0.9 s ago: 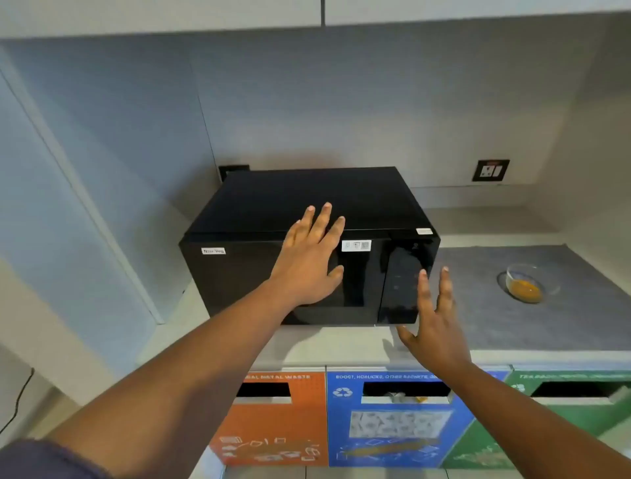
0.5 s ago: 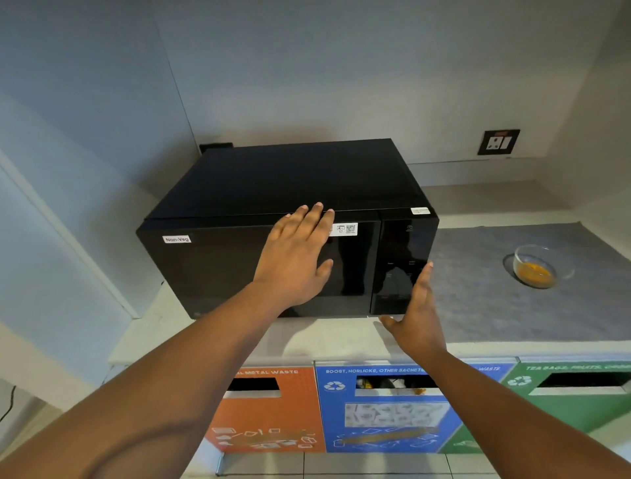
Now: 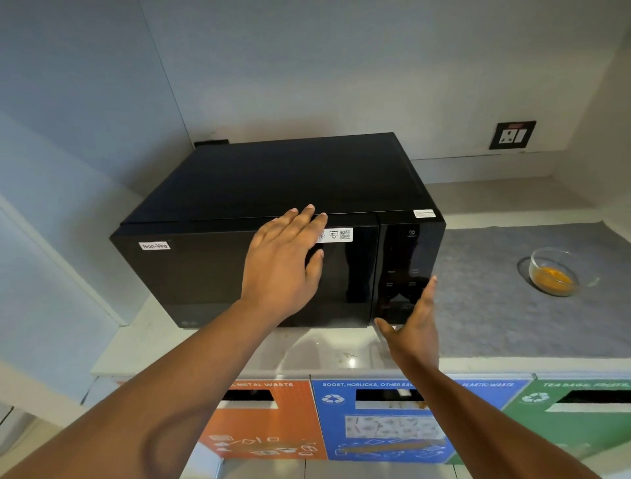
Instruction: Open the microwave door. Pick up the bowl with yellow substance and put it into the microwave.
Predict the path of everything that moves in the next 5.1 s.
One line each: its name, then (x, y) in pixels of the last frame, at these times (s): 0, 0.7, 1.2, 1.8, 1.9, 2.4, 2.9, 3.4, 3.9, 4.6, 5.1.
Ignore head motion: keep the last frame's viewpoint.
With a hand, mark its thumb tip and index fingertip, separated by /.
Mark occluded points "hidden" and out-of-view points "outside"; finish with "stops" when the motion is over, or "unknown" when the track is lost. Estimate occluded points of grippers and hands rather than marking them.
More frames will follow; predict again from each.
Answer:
black microwave door: (256, 277) (257, 293) (241, 343) (184, 393) (168, 399) (120, 413) (83, 414) (87, 369) stops
left hand: (318, 249)/(319, 213) (322, 261)/(319, 238) (276, 297)/(274, 305) (162, 330)/(123, 264) (150, 342)/(111, 268) (102, 344)/(83, 273) (80, 340)/(71, 271) (117, 329)/(99, 252) (234, 212)/(196, 119) (546, 210)/(535, 126) (544, 246)/(516, 230)
right hand: (375, 316)/(436, 275) (382, 296)/(433, 225) (353, 273)/(356, 203) (332, 283)/(333, 203) (330, 282)/(333, 201) (326, 279)/(331, 203) (324, 276)/(332, 203) (308, 268)/(323, 201) (344, 202)/(382, 126) outside outside

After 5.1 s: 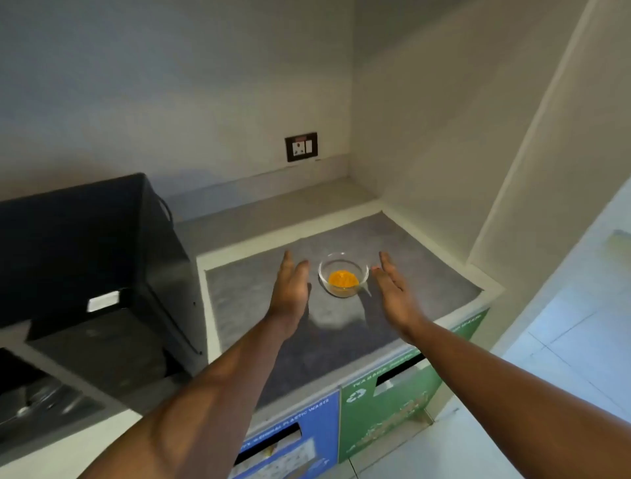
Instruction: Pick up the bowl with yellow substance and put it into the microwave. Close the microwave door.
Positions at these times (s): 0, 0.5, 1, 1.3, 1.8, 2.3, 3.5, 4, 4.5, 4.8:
glass bowl with yellow substance: (343, 276) (343, 273) (347, 283) (327, 311) (135, 473) outside outside stops
left hand: (305, 265)/(287, 250) (319, 261)/(329, 265) (324, 277)/(340, 279) (298, 308)/(315, 305) outside/(109, 455) outside outside outside outside outside
right hand: (374, 269)/(381, 252) (368, 268)/(354, 270) (374, 276)/(356, 279) (359, 304)/(343, 299) outside/(139, 473) outside outside outside outside outside/(3, 344)

